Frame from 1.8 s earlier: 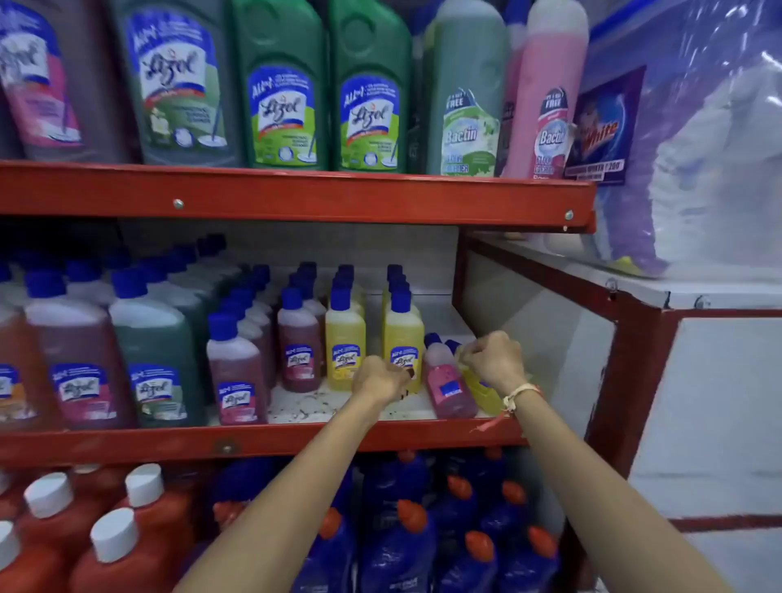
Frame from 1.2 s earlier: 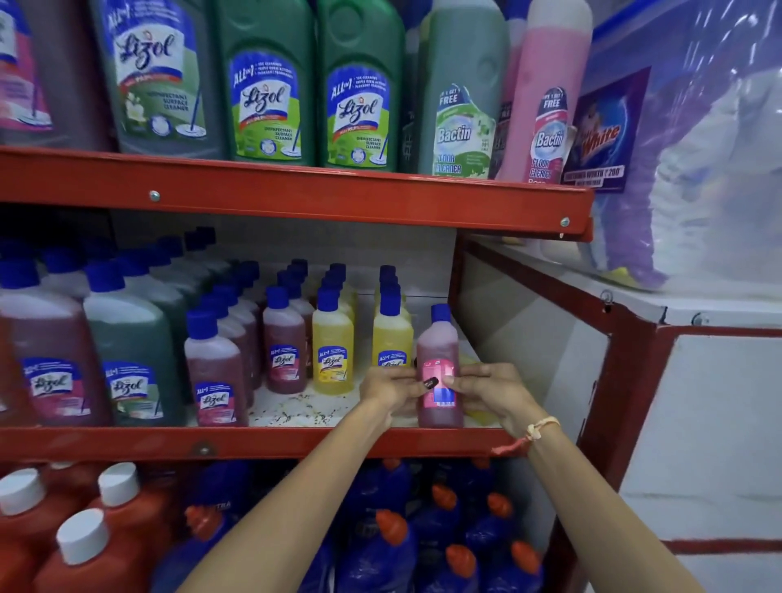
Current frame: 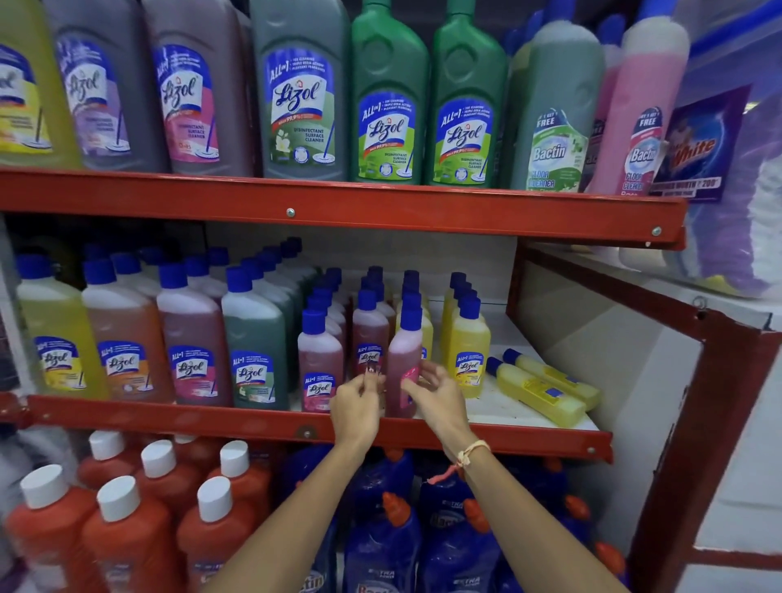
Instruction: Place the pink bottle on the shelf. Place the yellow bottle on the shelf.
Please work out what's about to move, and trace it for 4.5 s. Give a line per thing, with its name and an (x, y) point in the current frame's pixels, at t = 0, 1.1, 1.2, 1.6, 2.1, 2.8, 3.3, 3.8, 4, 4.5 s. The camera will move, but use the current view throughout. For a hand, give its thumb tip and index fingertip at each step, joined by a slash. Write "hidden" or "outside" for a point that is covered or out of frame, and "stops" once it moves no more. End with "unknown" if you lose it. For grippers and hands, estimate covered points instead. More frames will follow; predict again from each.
small pink Lizol bottle: (404, 364) (377, 355) stops
small yellow Lizol bottle: (538, 393) (538, 393) (538, 393) (531, 393) (537, 388) (448, 365) (438, 361) (429, 361) stops
left hand: (373, 373)/(391, 380) (361, 381)/(364, 374) (382, 383)/(387, 371) (503, 398)/(507, 398) (538, 394)/(526, 394) (430, 389)/(424, 365) (414, 383)/(423, 386) (408, 395)/(409, 369) (410, 394)/(408, 377) (506, 383)/(511, 380)
right hand: (400, 381)/(416, 361) (387, 376)/(393, 357) (414, 372)/(415, 361) (561, 384)/(563, 384) (540, 401)/(548, 401) (449, 391)/(462, 369) (427, 399)/(427, 378) (431, 384)/(435, 359) (432, 388)/(437, 366) (565, 374)/(556, 375)

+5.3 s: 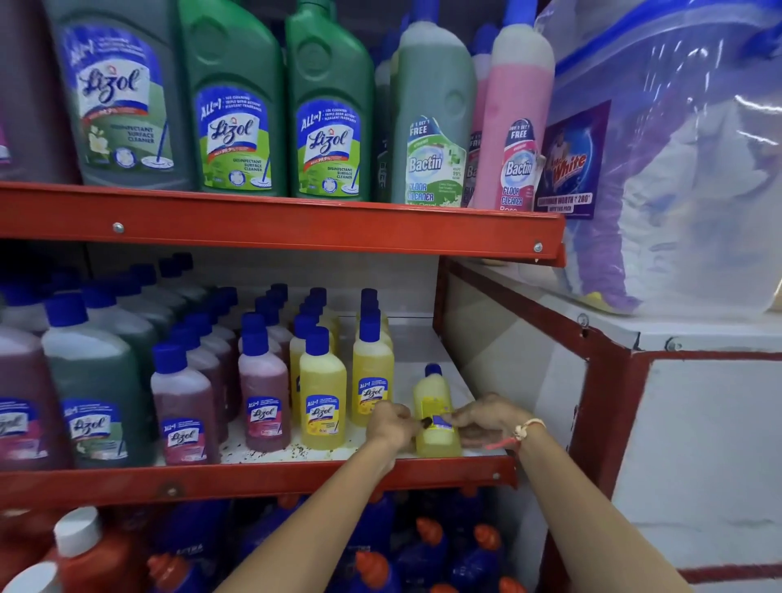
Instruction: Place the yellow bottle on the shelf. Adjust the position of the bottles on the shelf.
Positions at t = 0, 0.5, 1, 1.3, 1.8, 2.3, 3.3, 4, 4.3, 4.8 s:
small pink Lizol bottle: (264, 395) (264, 395) (264, 395) (264, 395) (264, 395) (264, 395) (245, 409) stops
small yellow Lizol bottle: (323, 394) (323, 394) (323, 394) (323, 394) (323, 394) (323, 394) (323, 394) (319, 389) (319, 391) (309, 404)
small yellow Lizol bottle: (435, 413) (397, 399) (388, 394) stops
left hand: (427, 430)/(421, 421) (394, 417)/(388, 416) (381, 421)/(377, 405) (383, 412)/(367, 394) (361, 416)/(360, 407) (240, 433)/(228, 411) (223, 451)/(223, 424) (317, 434)/(302, 398) (310, 446)/(314, 416) (302, 466)/(310, 437)
right hand: (439, 428)/(446, 426) (406, 426)/(409, 394) (378, 398)/(398, 377) (391, 399)/(389, 382) (391, 405)/(405, 382) (287, 430)/(290, 406) (266, 427)/(254, 477) (348, 414)/(337, 410) (342, 413)/(320, 431) (336, 423)/(321, 463)

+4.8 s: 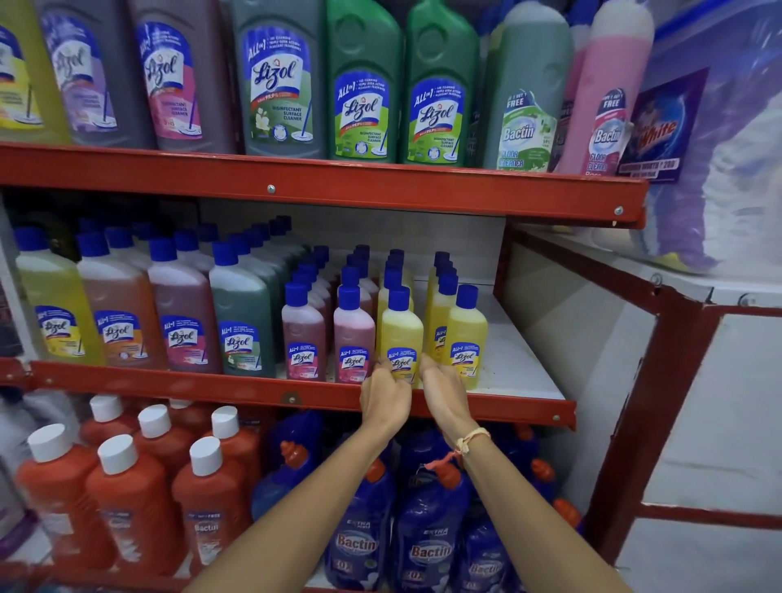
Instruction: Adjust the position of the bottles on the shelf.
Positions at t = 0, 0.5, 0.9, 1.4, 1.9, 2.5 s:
small yellow Lizol bottle: (464, 340) (464, 340) (464, 340) (459, 342) (449, 345) (449, 344)
left hand: (399, 384)/(401, 365) (404, 383)/(403, 370) (461, 374)/(450, 347) (454, 382)/(451, 348) (449, 383)/(447, 362) (448, 389)/(446, 370)
right hand: (425, 355)/(414, 382) (424, 358)/(412, 388) (501, 352)/(492, 346) (484, 350)/(463, 373) (474, 354)/(466, 389) (469, 363)/(449, 379)

